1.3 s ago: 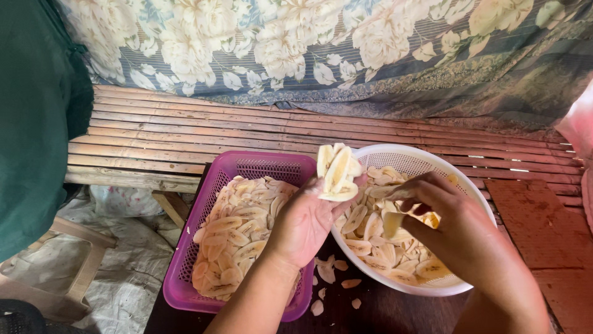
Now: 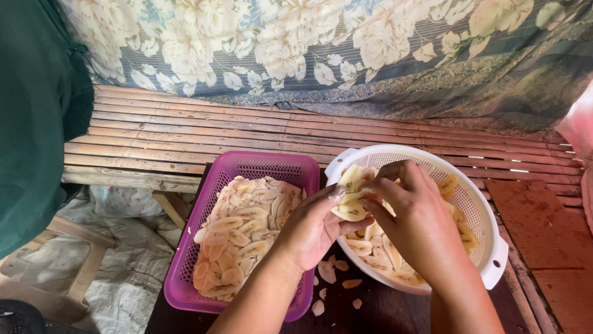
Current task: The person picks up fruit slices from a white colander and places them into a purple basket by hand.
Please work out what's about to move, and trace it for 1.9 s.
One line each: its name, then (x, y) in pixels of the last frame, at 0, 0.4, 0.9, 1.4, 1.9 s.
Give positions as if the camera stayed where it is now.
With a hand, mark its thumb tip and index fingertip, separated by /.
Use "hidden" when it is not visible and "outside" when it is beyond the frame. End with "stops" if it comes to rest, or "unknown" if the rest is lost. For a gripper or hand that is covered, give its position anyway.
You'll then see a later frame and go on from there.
bunch of banana slices: (353, 193) (335, 179) (347, 189) (344, 187) (361, 197)
left hand: (335, 191)/(359, 181) (324, 183)/(342, 171) (336, 191)/(350, 181) (340, 194)/(348, 191) (359, 207)/(370, 191)
right hand: (368, 205)/(371, 187) (402, 207)/(402, 187) (365, 204)/(368, 181) (407, 188)/(404, 175) (393, 191)/(395, 174)

